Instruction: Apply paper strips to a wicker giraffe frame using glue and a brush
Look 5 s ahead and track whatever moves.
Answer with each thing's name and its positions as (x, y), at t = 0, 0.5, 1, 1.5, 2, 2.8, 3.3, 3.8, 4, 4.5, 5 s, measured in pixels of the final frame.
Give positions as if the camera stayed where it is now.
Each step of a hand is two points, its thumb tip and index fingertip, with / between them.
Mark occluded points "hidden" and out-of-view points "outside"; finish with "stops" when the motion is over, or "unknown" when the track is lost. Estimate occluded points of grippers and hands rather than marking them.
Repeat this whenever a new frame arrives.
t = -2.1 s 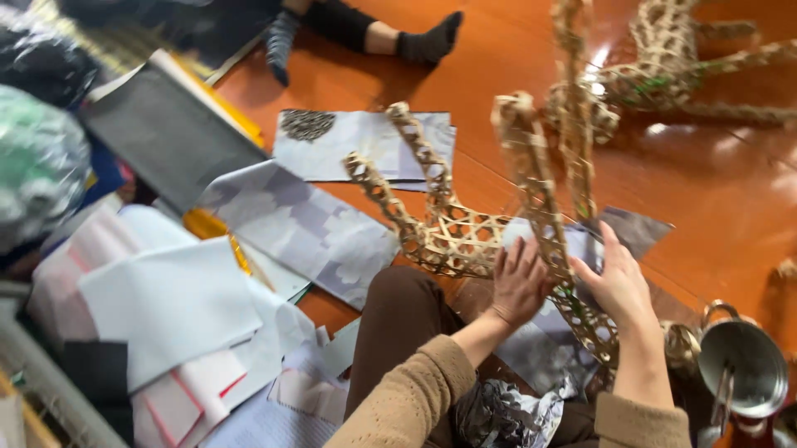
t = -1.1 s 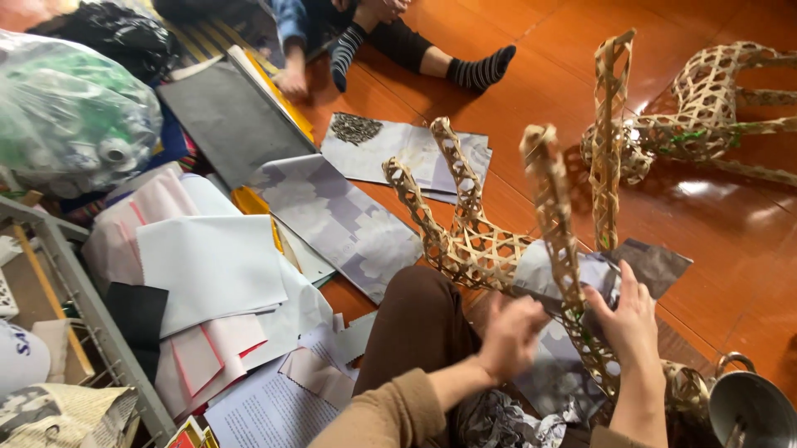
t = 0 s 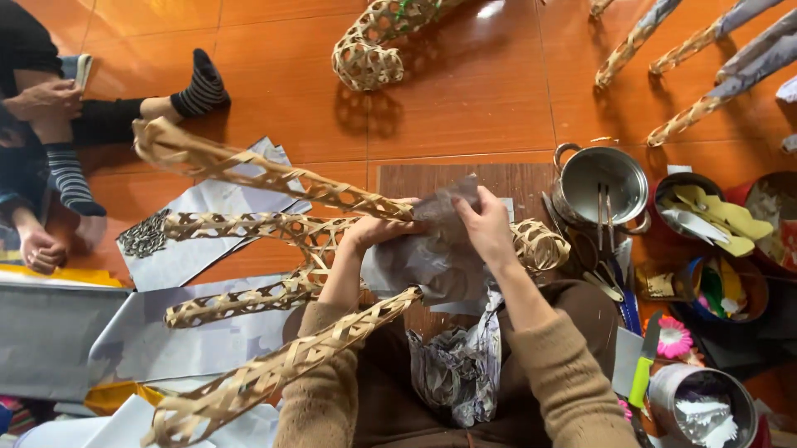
wicker giraffe frame: (361, 255) (363, 246) (362, 250) (362, 255) (336, 279) (347, 275) (341, 272) (353, 245) (345, 263) (353, 270) (344, 269)
grey floral paper sheet: (430, 246) (434, 250) (428, 265) (427, 263) (376, 248) (373, 252) (378, 240) (341, 190) (336, 198) (318, 211) (306, 212)
left hand: (432, 233)/(432, 211) (436, 226)/(429, 222) (435, 234)/(427, 179) (428, 220)/(419, 218) (330, 211)/(329, 195) (325, 234)/(328, 218) (328, 230)/(329, 216) (247, 206)/(258, 186) (245, 223)/(273, 203) (247, 208)/(270, 202) (230, 215)/(262, 203)
right hand: (451, 203)/(455, 199) (455, 204)/(461, 198) (426, 242)/(422, 218) (501, 226)/(482, 222) (498, 328)/(470, 254) (426, 309)/(426, 303) (445, 314)/(429, 293) (353, 381)/(377, 313) (334, 335)/(364, 331) (327, 335)/(356, 333) (319, 320)/(382, 254)

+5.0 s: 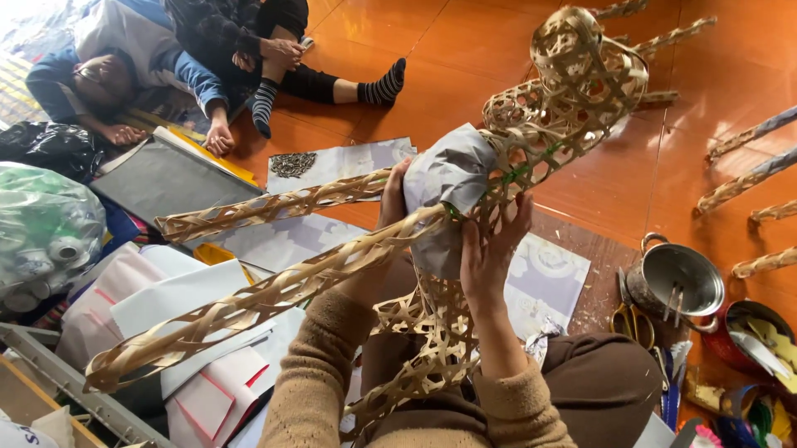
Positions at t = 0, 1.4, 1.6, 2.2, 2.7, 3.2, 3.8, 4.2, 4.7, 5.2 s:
wicker giraffe frame: (448, 236) (503, 244) (495, 222) (467, 162) stops
grey floral paper sheet: (446, 180) (462, 215) (464, 199) (438, 150) stops
grey floral paper sheet: (545, 281) (545, 281) (545, 281) (545, 281) (548, 279) (546, 284) (539, 258) (540, 260) (532, 268) (532, 265)
wooden glue brush: (674, 302) (674, 302) (674, 302) (674, 302) (674, 302) (693, 318) (669, 281) (657, 275) (620, 265) (515, 254)
left hand: (409, 152)/(426, 158) (424, 202)/(433, 203) (421, 210)/(430, 218) (403, 204)/(413, 202) (507, 311)/(491, 291) (495, 301)/(487, 294) (489, 278)/(489, 283) (499, 283)/(497, 284) (492, 291)/(493, 295) (500, 287)/(495, 295)

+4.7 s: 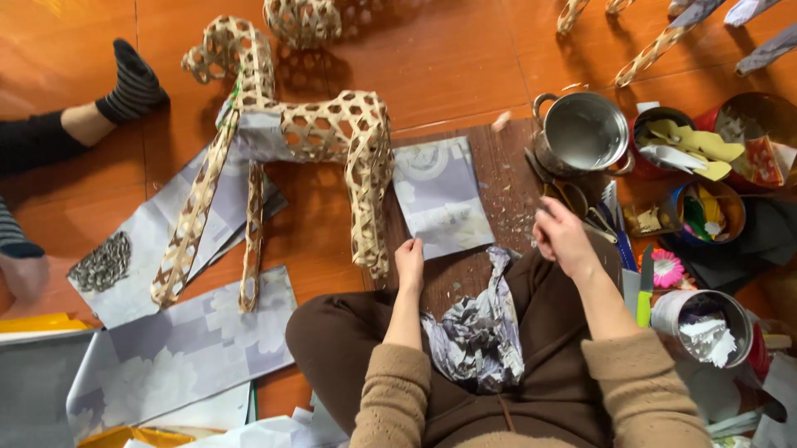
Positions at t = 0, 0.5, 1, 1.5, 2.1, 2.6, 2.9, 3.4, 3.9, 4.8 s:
wooden glue brush: (526, 168) (419, 209) (464, 266) (454, 200) (581, 155) (554, 160) (485, 251) (449, 182) (532, 164) hidden
left hand: (418, 241)/(422, 242) (424, 235)/(424, 240) (422, 237)/(424, 237) (423, 242)/(423, 241) (425, 245)/(427, 244) (419, 236)/(420, 236) (422, 238)/(425, 239) (424, 243)/(427, 245) (426, 244)/(429, 248) (442, 252)/(444, 249)
right hand: (538, 212)/(537, 194) (450, 237)/(436, 217) (496, 314)/(485, 288) (473, 239)/(470, 214) (594, 171)/(592, 173) (560, 197)/(549, 190) (513, 281)/(503, 268) (466, 214)/(458, 197) (529, 180)/(527, 169) (388, 149)/(389, 143)

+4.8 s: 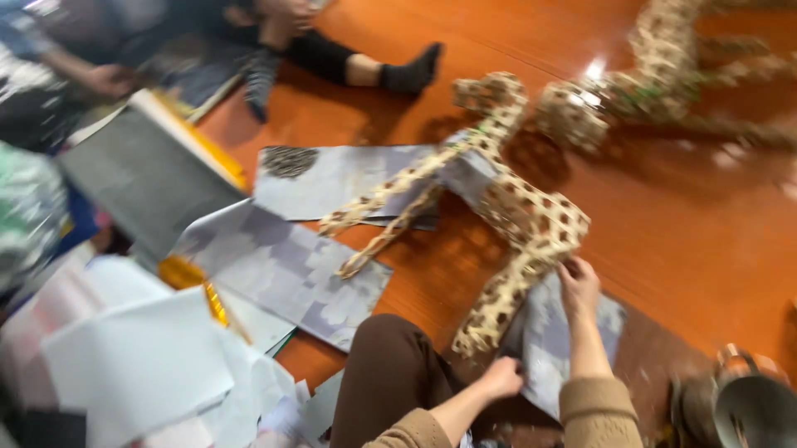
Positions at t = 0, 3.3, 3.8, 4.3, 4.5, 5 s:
wicker giraffe frame: (508, 203) (478, 255) stops
grey floral paper sheet: (560, 342) outside (503, 401) (522, 375) stops
left hand: (522, 377)/(524, 376) (498, 377)/(517, 370) (469, 300)/(501, 332) (499, 335)/(495, 336) (501, 334)/(498, 337) (513, 333)/(508, 335)
right hand: (556, 262)/(561, 257) (693, 445)/(691, 444) (542, 316)/(557, 326) (564, 300)/(575, 317) (566, 298)/(577, 317) (526, 317)/(564, 307)

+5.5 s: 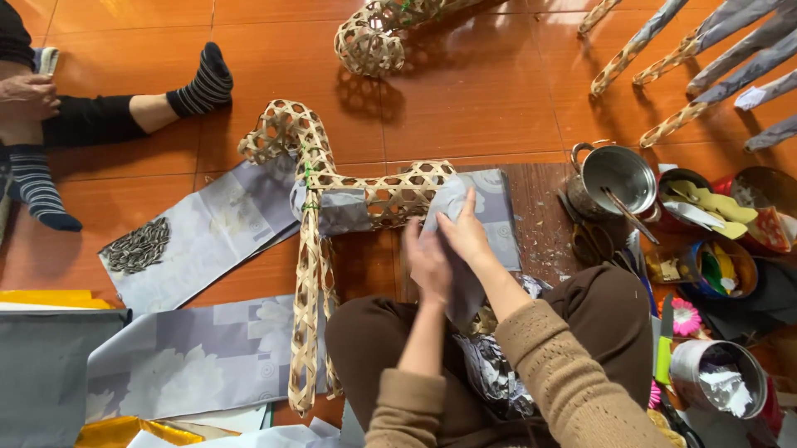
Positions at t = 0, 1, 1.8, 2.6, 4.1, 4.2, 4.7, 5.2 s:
grey floral paper sheet: (456, 249) (453, 226) (456, 235) (458, 232) (462, 240) stops
left hand: (427, 230)/(417, 218) (469, 222)/(435, 213) (462, 220)/(450, 218) (460, 229)/(458, 218) (467, 234)/(469, 240) (461, 232)/(466, 239) (444, 232)/(465, 234) (457, 230)/(431, 225)
right hand: (436, 215)/(472, 188) (453, 266)/(462, 244) (474, 205)/(474, 205) (494, 271)/(477, 266) (486, 242)/(486, 239) (481, 239)/(478, 240) (458, 247)/(456, 239) (506, 241)/(497, 238)

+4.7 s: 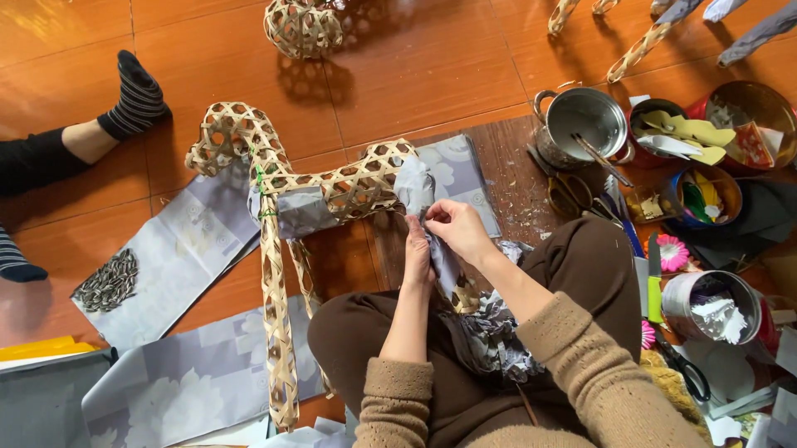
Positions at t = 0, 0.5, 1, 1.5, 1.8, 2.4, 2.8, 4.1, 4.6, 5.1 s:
wicker giraffe frame: (334, 194) (335, 198) (327, 187) (299, 179) (293, 184) (285, 189) (286, 192) (289, 184) (293, 189) (293, 189)
grey floral paper sheet: (427, 221) (427, 220) (414, 206) (373, 202) (366, 194) (361, 199) (360, 199) (356, 202) (369, 215) (369, 215)
wooden glue brush: (601, 159) (601, 159) (601, 159) (597, 144) (561, 164) (429, 211) (412, 217) (467, 170) (537, 167) hidden
left hand: (409, 212)/(433, 210) (418, 209)/(395, 207) (415, 207)/(391, 196) (364, 206)/(343, 199) (377, 212)/(355, 209) (367, 222)/(367, 220) (365, 218)/(347, 217) (365, 206)/(348, 199) (440, 229)/(440, 237) (437, 252)/(416, 251)
right hand: (426, 225)/(423, 217) (472, 211)/(463, 209) (510, 208)/(507, 201) (623, 174)/(620, 165) (574, 185)/(565, 174) (474, 234)/(458, 220) (457, 221)/(442, 217) (494, 194)/(487, 186) (548, 176)/(547, 159) unknown

